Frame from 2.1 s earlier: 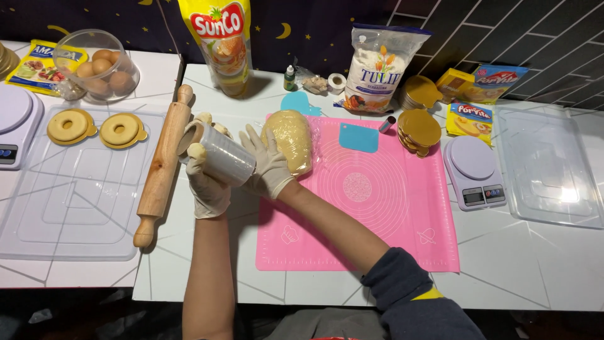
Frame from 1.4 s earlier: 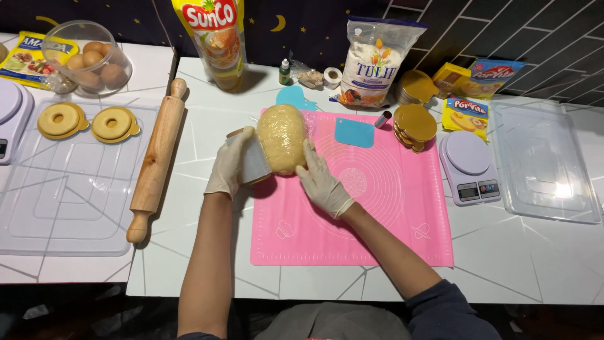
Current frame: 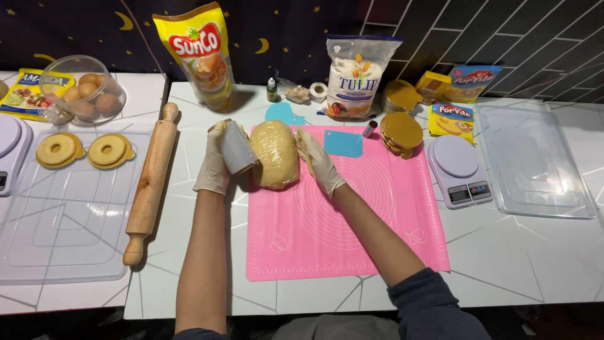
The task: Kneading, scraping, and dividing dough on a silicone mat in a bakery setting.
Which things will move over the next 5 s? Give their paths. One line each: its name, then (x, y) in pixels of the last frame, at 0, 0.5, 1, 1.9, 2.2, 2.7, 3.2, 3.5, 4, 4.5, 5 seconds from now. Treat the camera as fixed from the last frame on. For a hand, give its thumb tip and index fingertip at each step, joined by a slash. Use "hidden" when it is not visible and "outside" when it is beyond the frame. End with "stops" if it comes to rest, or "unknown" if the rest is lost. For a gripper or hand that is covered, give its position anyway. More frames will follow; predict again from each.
roll of plastic wrap: (236, 147) (195, 119) (199, 113) (209, 114) stops
wooden rolling pin: (152, 179) (152, 179) (152, 179) (188, 170) (189, 172) (223, 159) (222, 161) (224, 162) (234, 165) stops
left hand: (223, 121)/(240, 123) (199, 94)/(175, 91) (226, 108)/(166, 94) (206, 177)/(183, 186) (210, 180)/(179, 178) (237, 163)/(210, 157) (236, 166)/(208, 166) (242, 165)/(199, 153) (270, 169)/(264, 150) (291, 183)/(287, 154) (301, 184)/(294, 153)
right hand: (308, 135)/(300, 126) (353, 155)/(339, 148) (354, 163)/(340, 157) (354, 163)/(341, 159) (354, 162)/(341, 158) (354, 162)/(341, 158) (354, 162)/(342, 158) (355, 162)/(342, 158) (357, 161)/(344, 157) (355, 163)/(343, 160) (345, 173)/(337, 169)

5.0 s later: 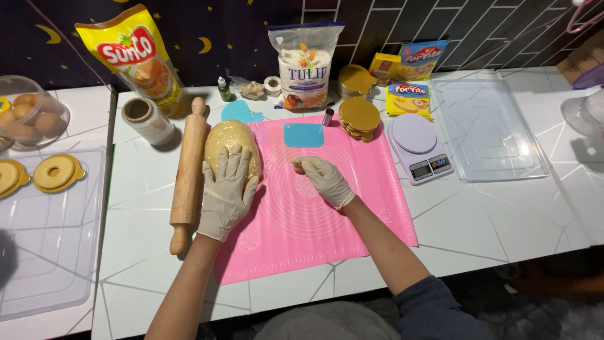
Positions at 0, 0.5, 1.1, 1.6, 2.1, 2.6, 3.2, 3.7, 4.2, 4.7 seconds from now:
blue rectangular dough scraper: (304, 135) (304, 135) (304, 135) (304, 135) (305, 136) (298, 135) (298, 165) (306, 147) (312, 151) (314, 150)
small metal cylinder cutter: (327, 117) (327, 117) (327, 117) (327, 124) (327, 127) (316, 123) (324, 119) stops
left hand: (259, 180)/(248, 150) (261, 182)/(250, 156) (244, 177)/(248, 162) (295, 179)/(299, 164) (313, 156)/(295, 130) (297, 151)/(291, 125) (301, 166)/(295, 161) (266, 160)/(254, 148) (263, 167)/(262, 157) (254, 152)/(247, 152)
right hand: (302, 164)/(294, 161) (292, 153)/(293, 131) (292, 155)/(295, 138) (324, 124)/(325, 119) (329, 131)/(333, 125) (311, 129)/(308, 123) (311, 130)/(312, 109) (303, 142)/(307, 150) (313, 142)/(315, 145) (315, 141)/(317, 144)

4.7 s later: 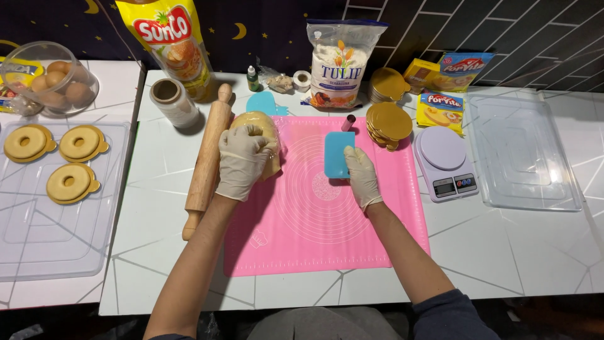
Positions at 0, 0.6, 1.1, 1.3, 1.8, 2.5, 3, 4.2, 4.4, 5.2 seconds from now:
blue rectangular dough scraper: (339, 155) (337, 156) (337, 158) (336, 158) (325, 162) (260, 170) (294, 157) (285, 163) (290, 151) (306, 153)
left hand: (275, 148)/(268, 147) (265, 141)/(260, 139) (262, 178)/(250, 172) (259, 173)/(250, 170) (252, 160)/(250, 173) (283, 215)/(281, 209) (288, 193)/(277, 166) (296, 195)/(275, 173) (300, 197)/(276, 168) (296, 188)/(284, 171)
right hand: (341, 145)/(342, 148) (341, 148)/(340, 154) (339, 149)/(338, 156) (338, 149)/(337, 157) (328, 156)/(326, 157) (262, 173)/(250, 172) (287, 162)/(279, 153) (282, 171)/(279, 162) (294, 158)/(289, 148) (309, 159)/(306, 146)

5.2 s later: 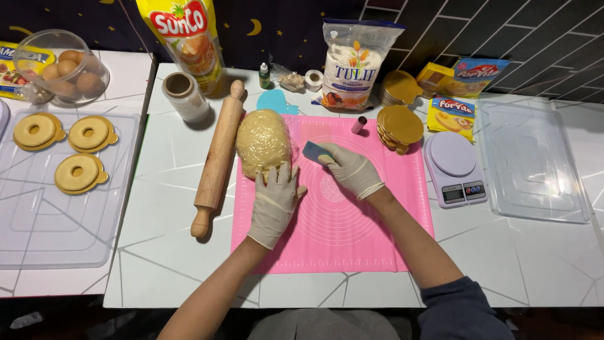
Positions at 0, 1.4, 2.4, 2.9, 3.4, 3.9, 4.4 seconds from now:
blue rectangular dough scraper: (317, 153) (311, 165) (272, 165) (263, 174) (305, 177) (257, 174) (315, 168)
small piece of dough: hidden (270, 184) (268, 188) (269, 194) (271, 191) (270, 197) (270, 198)
left hand: (306, 187)/(294, 170) (293, 189)/(252, 182) (279, 188)/(265, 193) (271, 195)/(264, 193) (279, 188)/(268, 195) (272, 196)/(262, 203) (275, 203)/(263, 206)
right hand: (320, 159)/(318, 146) (319, 167)/(313, 159) (285, 184)/(275, 154) (264, 190)/(243, 169) (310, 186)/(293, 166) (265, 188)/(241, 174) (322, 179)/(310, 155)

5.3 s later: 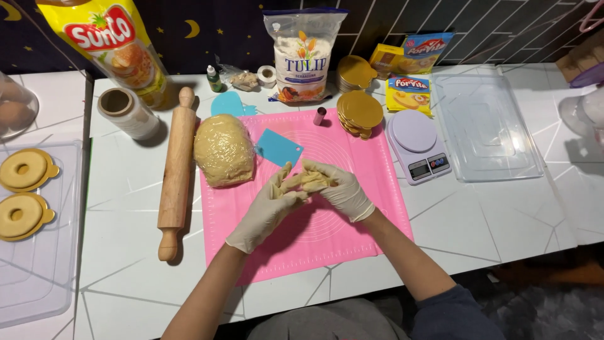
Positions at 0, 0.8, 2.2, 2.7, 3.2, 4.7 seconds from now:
small piece of dough: (307, 181) (399, 138) hidden (446, 162) (448, 131) (433, 133)
left hand: (299, 198)/(289, 162) (273, 187)/(278, 173) (267, 186)/(272, 170) (272, 189)/(279, 172) (275, 192)/(284, 172) (274, 190)/(283, 173)
right hand: (308, 187)/(309, 161) (377, 137)/(424, 117) (447, 177)/(441, 167) (435, 162)/(451, 142) (441, 127)/(456, 115) (477, 119)/(471, 116)

